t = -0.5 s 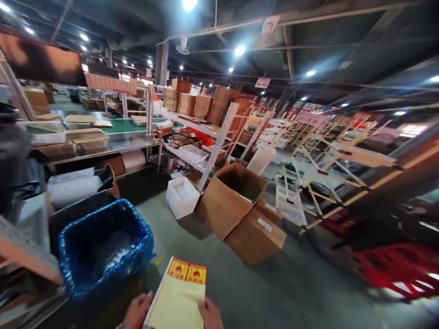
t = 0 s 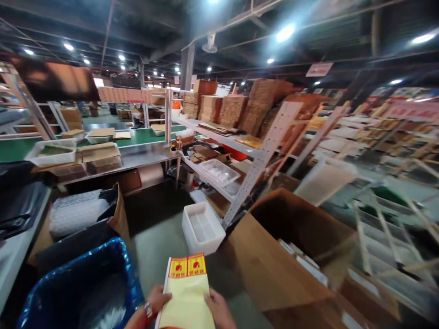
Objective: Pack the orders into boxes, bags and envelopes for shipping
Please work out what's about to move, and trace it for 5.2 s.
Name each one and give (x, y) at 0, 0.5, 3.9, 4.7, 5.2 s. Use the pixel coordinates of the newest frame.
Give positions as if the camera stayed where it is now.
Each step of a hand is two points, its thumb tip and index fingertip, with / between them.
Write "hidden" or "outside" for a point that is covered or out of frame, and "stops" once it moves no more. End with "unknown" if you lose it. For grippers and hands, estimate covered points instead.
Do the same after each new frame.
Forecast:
yellow sheet of red fragile stickers: (185, 294) (171, 213) hidden hidden hidden
small brown cardboard box: (100, 153) (100, 153) (154, 142) (149, 135) (149, 138)
right hand: (204, 298)/(204, 304) (203, 198)/(203, 201) (159, 133)/(161, 135) (157, 135)/(157, 136) (151, 142)/(154, 142)

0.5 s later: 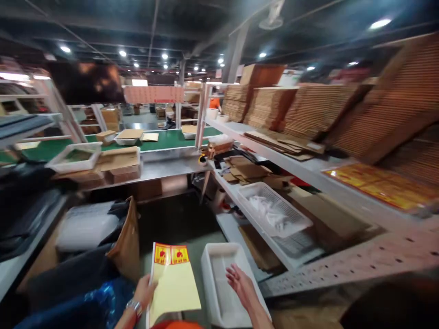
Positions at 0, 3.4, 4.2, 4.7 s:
small brown cardboard box: (117, 161) (175, 149) (169, 142) (169, 146)
right hand: (231, 262)/(230, 264) (182, 137)/(184, 138) (178, 140)/(179, 141) (170, 148)/(173, 149)

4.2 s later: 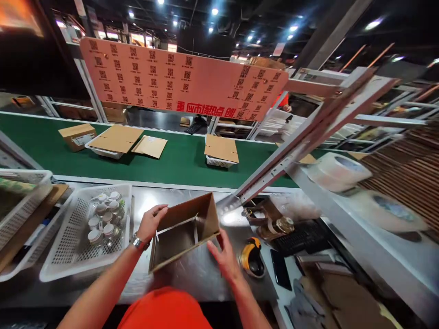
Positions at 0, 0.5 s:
small brown cardboard box: (185, 232) (180, 240)
left hand: (167, 209)/(168, 208) (170, 211)/(163, 197)
right hand: (210, 242)/(211, 230) (183, 250)/(191, 254)

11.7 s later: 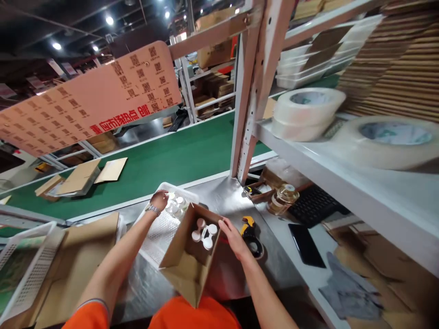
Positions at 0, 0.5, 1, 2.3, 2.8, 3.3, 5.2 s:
small brown cardboard box: (193, 253) (198, 251) (207, 252) (190, 252) stops
white perforated plastic basket: (163, 227) (163, 227) (169, 228) (154, 227) stops
bunch of white-lidded glass jars: (175, 205) (179, 208) (177, 211) (176, 256) (184, 253) hidden (185, 263)
pink paper slip: hidden hidden hidden (241, 207) (263, 224) (258, 224) hidden
left hand: (168, 197)/(169, 194) (176, 201)/(170, 203) (171, 205)/(172, 207) (176, 248)/(176, 251) (182, 247)/(181, 250) unknown
right hand: (219, 220)/(215, 219) (217, 219)/(217, 219) (220, 219)/(222, 217) (242, 216)/(229, 201) (266, 213)/(264, 213) (258, 214)/(256, 214) unknown

